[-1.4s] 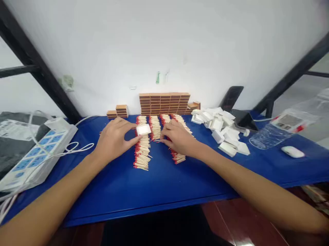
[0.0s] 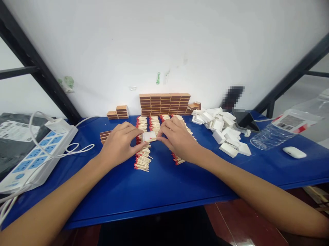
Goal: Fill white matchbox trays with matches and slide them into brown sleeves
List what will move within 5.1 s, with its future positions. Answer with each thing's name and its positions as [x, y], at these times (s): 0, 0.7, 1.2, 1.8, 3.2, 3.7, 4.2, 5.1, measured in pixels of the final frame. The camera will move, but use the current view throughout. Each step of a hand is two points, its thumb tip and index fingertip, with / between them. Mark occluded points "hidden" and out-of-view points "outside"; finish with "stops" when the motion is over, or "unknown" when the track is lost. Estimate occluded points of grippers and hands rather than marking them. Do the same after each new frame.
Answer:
right hand: [158, 136]/[160, 138] [161, 140]/[160, 140] [160, 140]/[162, 142] [159, 144]/[161, 146] [161, 143]/[163, 143] [159, 140]/[160, 142] [159, 136]/[160, 139] [160, 140]/[160, 140]

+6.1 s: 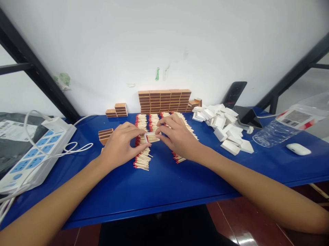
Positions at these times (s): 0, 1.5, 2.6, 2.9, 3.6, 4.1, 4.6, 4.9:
white matchbox tray: [152, 137] [146, 132] [146, 131] [147, 133] [146, 133] [145, 131] [145, 132] [150, 136]
left hand: [150, 143]/[147, 134] [144, 137]/[139, 130] [145, 137]/[139, 130] [145, 140]/[141, 132] [145, 139]/[141, 131] [144, 135]/[140, 129] [144, 137]/[139, 129] [148, 142]/[145, 133]
right hand: [158, 133]/[157, 136] [159, 139]/[161, 141] [163, 140]/[165, 142] [162, 139]/[164, 141] [162, 138]/[165, 140] [161, 141]/[162, 141] [160, 144]/[161, 144] [160, 135]/[162, 138]

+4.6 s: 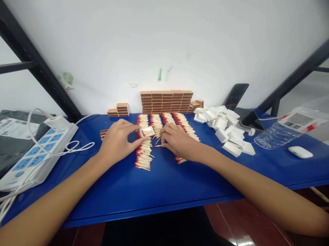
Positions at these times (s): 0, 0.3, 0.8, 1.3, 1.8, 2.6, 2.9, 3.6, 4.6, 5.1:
white matchbox tray: [147, 132] [152, 136] [155, 140] [147, 129] [147, 129] [143, 126] [144, 126] [145, 127] [155, 138] [146, 129]
left hand: [146, 137]/[141, 129] [149, 142]/[147, 133] [152, 146]/[151, 136] [147, 135]/[141, 127] [146, 135]/[142, 128] [144, 132]/[138, 126] [144, 132]/[139, 126] [144, 133]/[139, 127] [153, 145]/[150, 135] [145, 135]/[141, 127]
right hand: [161, 144]/[163, 144] [162, 136]/[164, 138] [159, 136]/[161, 137] [160, 141]/[161, 142] [159, 139]/[160, 141] [161, 133]/[160, 135] [163, 136]/[163, 139] [161, 139]/[160, 139] [157, 136]/[158, 139] [162, 139]/[163, 138]

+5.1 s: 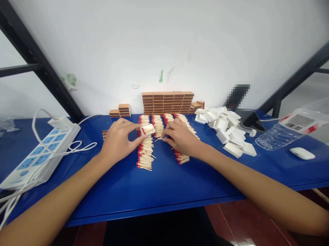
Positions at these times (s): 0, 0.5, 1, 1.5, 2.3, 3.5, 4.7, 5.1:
white matchbox tray: [148, 130] [149, 132] [157, 139] [151, 131] [150, 131] [148, 129] [157, 140] [151, 132]
left hand: [147, 135]/[142, 128] [148, 138]/[143, 130] [155, 145]/[153, 135] [149, 137]/[144, 129] [149, 137]/[144, 129] [147, 136]/[142, 128] [154, 145]/[153, 137] [150, 138]/[145, 131]
right hand: [164, 139]/[164, 138] [162, 135]/[165, 136] [158, 135]/[159, 137] [167, 145]/[168, 146] [162, 140]/[163, 141] [163, 138]/[162, 138] [159, 135]/[160, 138] [163, 131]/[161, 134]

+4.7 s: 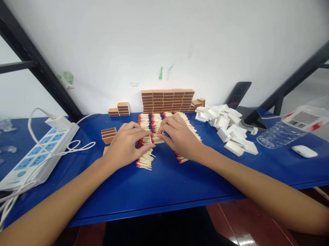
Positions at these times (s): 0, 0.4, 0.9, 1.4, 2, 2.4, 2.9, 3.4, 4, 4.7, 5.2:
white matchbox tray: [157, 139] [151, 130] [147, 127] [148, 128] [148, 128] [152, 132] [156, 136] [148, 129] [147, 130] [149, 130] [154, 136]
left hand: [154, 144]/[153, 135] [149, 137]/[144, 130] [147, 133]/[142, 127] [147, 134]/[141, 127] [147, 134]/[141, 128] [150, 140]/[146, 131] [154, 142]/[150, 133] [146, 134]/[142, 127] [148, 134]/[142, 128] [149, 136]/[143, 129] [152, 141]/[149, 134]
right hand: [158, 133]/[160, 137] [162, 130]/[161, 133] [162, 135]/[161, 137] [162, 137]/[162, 139] [161, 137]/[162, 139] [161, 131]/[161, 134] [161, 131]/[160, 134] [163, 138]/[162, 138] [161, 138]/[163, 140] [161, 141]/[163, 142] [159, 135]/[160, 138]

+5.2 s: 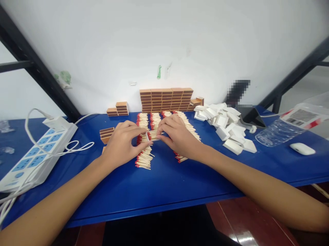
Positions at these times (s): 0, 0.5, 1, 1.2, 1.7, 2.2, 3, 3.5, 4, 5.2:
white matchbox tray: [153, 135] [153, 136] [147, 127] [148, 127] [147, 128] [147, 128] [147, 128] [153, 135] [149, 131] [147, 128]
left hand: [151, 141]/[148, 133] [153, 142]/[150, 133] [146, 133]/[141, 125] [145, 134]/[141, 126] [146, 134]/[141, 127] [147, 134]/[141, 127] [146, 134]/[141, 127] [151, 141]/[148, 133] [148, 136]/[143, 129] [146, 134]/[141, 126]
right hand: [158, 134]/[159, 137] [156, 136]/[157, 139] [162, 135]/[160, 135] [162, 137]/[161, 137] [161, 136]/[162, 138] [163, 139]/[165, 140] [161, 140]/[163, 140] [158, 132]/[159, 136] stops

